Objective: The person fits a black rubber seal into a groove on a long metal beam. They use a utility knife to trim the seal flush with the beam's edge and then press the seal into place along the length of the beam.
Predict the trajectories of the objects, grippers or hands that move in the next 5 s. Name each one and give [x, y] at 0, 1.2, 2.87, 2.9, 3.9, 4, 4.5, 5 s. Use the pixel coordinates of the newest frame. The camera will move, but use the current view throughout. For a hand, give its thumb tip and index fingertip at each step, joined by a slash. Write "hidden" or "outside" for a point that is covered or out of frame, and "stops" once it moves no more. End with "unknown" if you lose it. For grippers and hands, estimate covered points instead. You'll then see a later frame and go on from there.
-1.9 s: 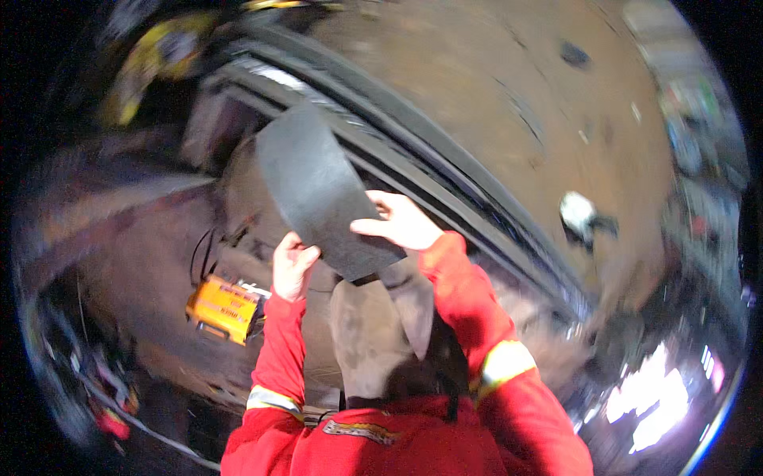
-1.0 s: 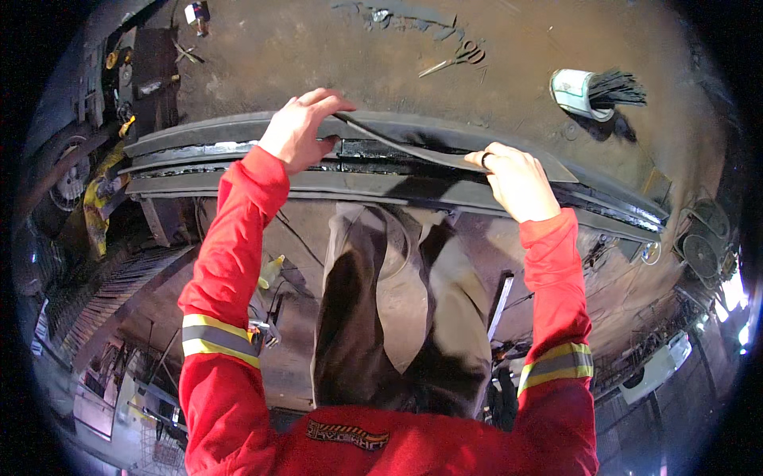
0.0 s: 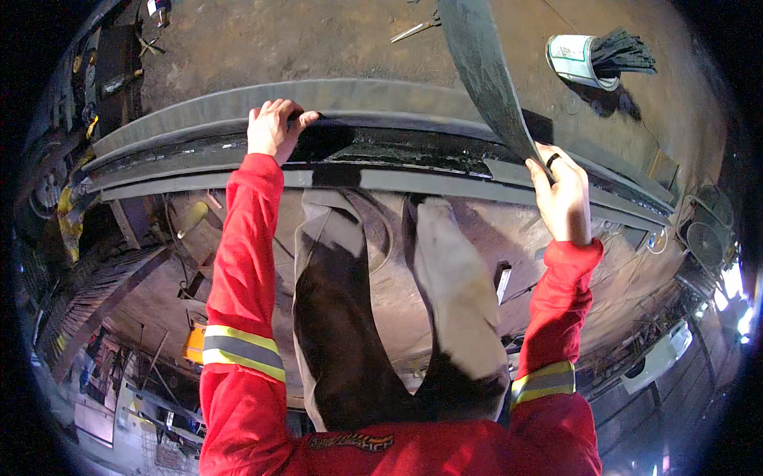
dark grey rubber sheet strip: [483, 69] [356, 190] [360, 179] [356, 178] [368, 189] [372, 191] [345, 192] [420, 284]
left hand: [318, 117]/[297, 115] [279, 203]/[290, 173] [267, 181]/[275, 166] [266, 185]/[274, 169] [283, 201]/[282, 189] [281, 202]/[280, 189] [267, 200]/[267, 188] [285, 218]/[282, 175]
right hand: [534, 160]/[533, 146] [427, 210]/[419, 182] [508, 223]/[489, 192] [507, 223]/[488, 191] [492, 213]/[493, 199] [501, 220]/[503, 204] [474, 225]/[481, 212] [544, 297]/[562, 284]

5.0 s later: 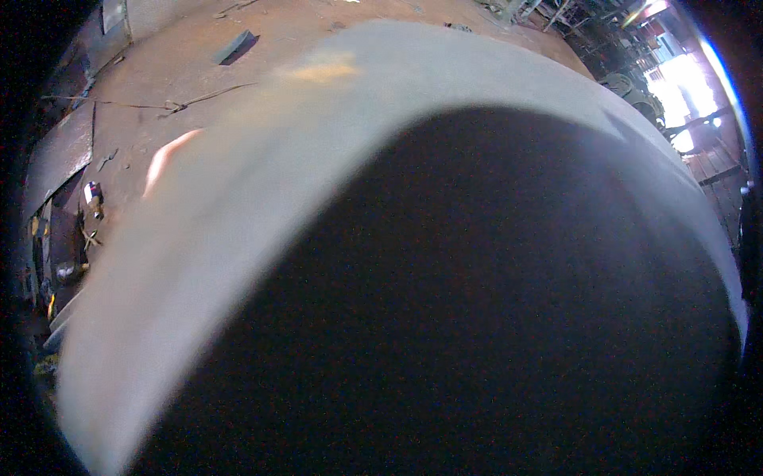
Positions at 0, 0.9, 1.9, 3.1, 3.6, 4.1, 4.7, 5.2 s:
dark grey rubber sheet strip: [393, 202] [381, 123] [332, 212] [347, 204] [376, 192] [321, 225] [299, 241] [308, 245]
left hand: [205, 163]/[201, 129] [353, 136]/[357, 120] [223, 276]/[234, 242] [202, 316]/[198, 291] [201, 300]/[196, 283] [217, 302]/[206, 261] [205, 297]/[205, 270] [205, 266]/[201, 247]
right hand: [493, 112]/[486, 90] [407, 130]/[401, 115] [458, 169]/[434, 148] [432, 215]/[429, 204] [460, 210]/[455, 212] [474, 204]/[459, 182] [429, 196]/[421, 176] [447, 188]/[438, 163]

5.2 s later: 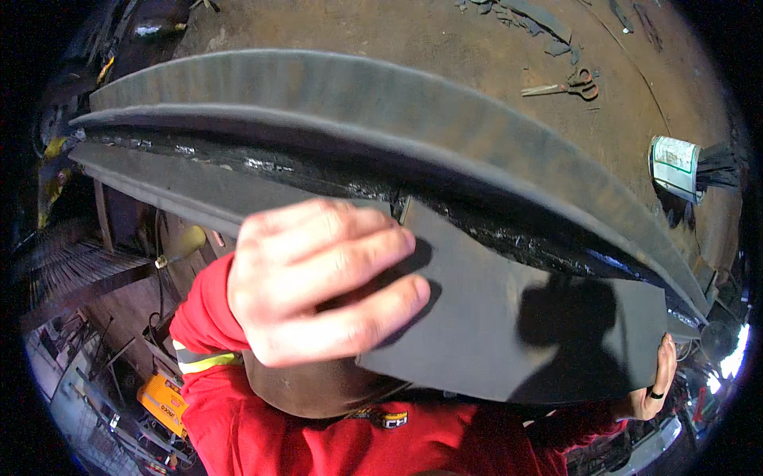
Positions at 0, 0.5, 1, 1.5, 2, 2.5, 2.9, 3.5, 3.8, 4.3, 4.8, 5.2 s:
dark grey rubber sheet strip: [536, 327] [554, 329] [571, 346] [587, 319] [524, 330] [532, 323] [546, 291] [536, 290] stops
left hand: [400, 309]/[420, 280] [389, 235]/[444, 213] [388, 188]/[448, 187] [361, 256]/[385, 213] [365, 330]/[385, 295] [360, 303]/[397, 284] [367, 281]/[384, 244] [343, 267]/[368, 238] [340, 259]/[373, 233] [348, 260]/[378, 234] [352, 263]/[380, 233] [341, 253]/[378, 228]
right hand: [643, 363]/[663, 346] [669, 356]/[689, 330] [710, 352]/[721, 320] [701, 382]/[715, 347] [636, 371]/[655, 353] [643, 359]/[661, 338] [663, 358]/[672, 331] [656, 350]/[665, 324] stops

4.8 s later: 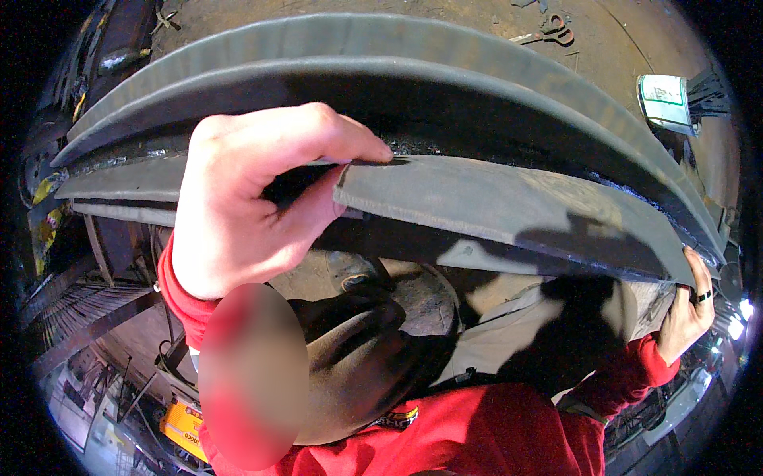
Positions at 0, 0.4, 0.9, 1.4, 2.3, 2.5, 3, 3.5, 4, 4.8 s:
dark grey rubber sheet strip: [558, 218] [558, 214] [560, 211] [562, 214] [567, 214] [566, 216] [569, 221] [570, 231] [561, 223] [563, 184]
left hand: [334, 193]/[363, 153] [320, 184]/[360, 149] [311, 188]/[357, 150] [311, 196]/[361, 155] [335, 183]/[392, 142] [319, 189]/[388, 110] [327, 218]/[356, 87] [342, 230]/[381, 125] [327, 207]/[396, 119] [362, 175]/[367, 160]
right hand: [685, 282]/[689, 251] [686, 284]/[690, 250] [685, 285]/[687, 250] [681, 286]/[685, 251] [682, 281]/[682, 248] [682, 278]/[683, 245] [682, 277]/[683, 244] [682, 269]/[686, 248] [691, 283]/[691, 244] [697, 252]/[699, 228]

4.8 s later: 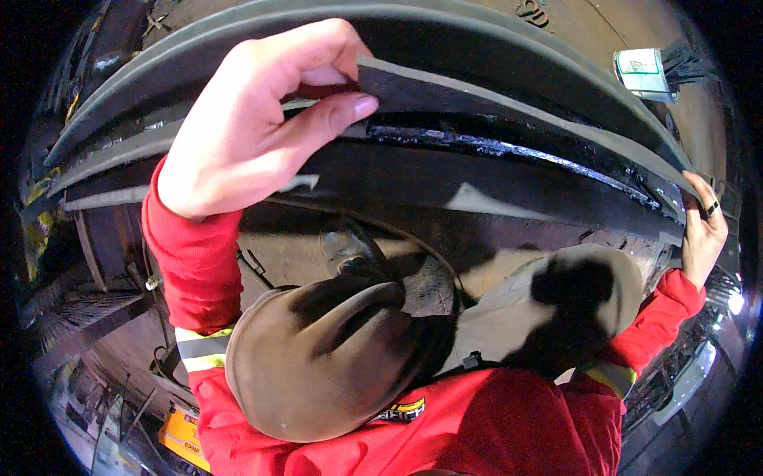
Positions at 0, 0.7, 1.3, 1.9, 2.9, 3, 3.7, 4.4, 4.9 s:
dark grey rubber sheet strip: [548, 125] [546, 139] [538, 145] [557, 140] [566, 132] [565, 131] [555, 109] [533, 75] [537, 73]
left hand: [357, 103]/[361, 90] [364, 106]/[352, 96] [331, 141]/[388, 81] [301, 138]/[331, 75] [300, 125]/[318, 88] [293, 125]/[313, 85] [334, 81]/[326, 63] [364, 49]/[350, 31] [382, 42]/[348, 25]
right hand: [691, 198]/[689, 173] [689, 214]/[685, 190] [683, 210]/[679, 187] [669, 196]/[663, 173] [654, 188]/[657, 172] [654, 187]/[657, 172] [670, 188]/[675, 169] [695, 179]/[694, 159] [688, 181]/[692, 170]

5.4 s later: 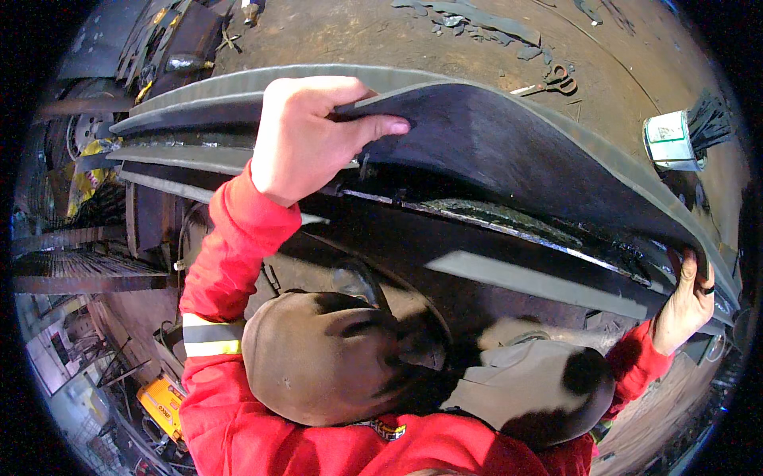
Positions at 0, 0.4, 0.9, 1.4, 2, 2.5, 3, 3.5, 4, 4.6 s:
dark grey rubber sheet strip: [531, 157] [528, 166] [537, 168] [534, 170] [523, 180] [521, 212] [518, 208] [531, 202] [532, 206] [528, 209]
left hand: [401, 121]/[374, 111] [401, 122]/[372, 113] [401, 114]/[374, 104] [345, 121]/[345, 89] [344, 154]/[354, 136] [329, 166]/[363, 150] [330, 178]/[363, 155] [333, 186]/[364, 159] [338, 190]/[367, 159] [345, 184]/[368, 162]
right hand: [690, 260]/[694, 249] [694, 260]/[695, 242] [692, 249]/[696, 241] [711, 287]/[714, 276] [696, 281]/[698, 263] [686, 290]/[691, 264] [688, 283]/[691, 259] [697, 274]/[696, 258] stops

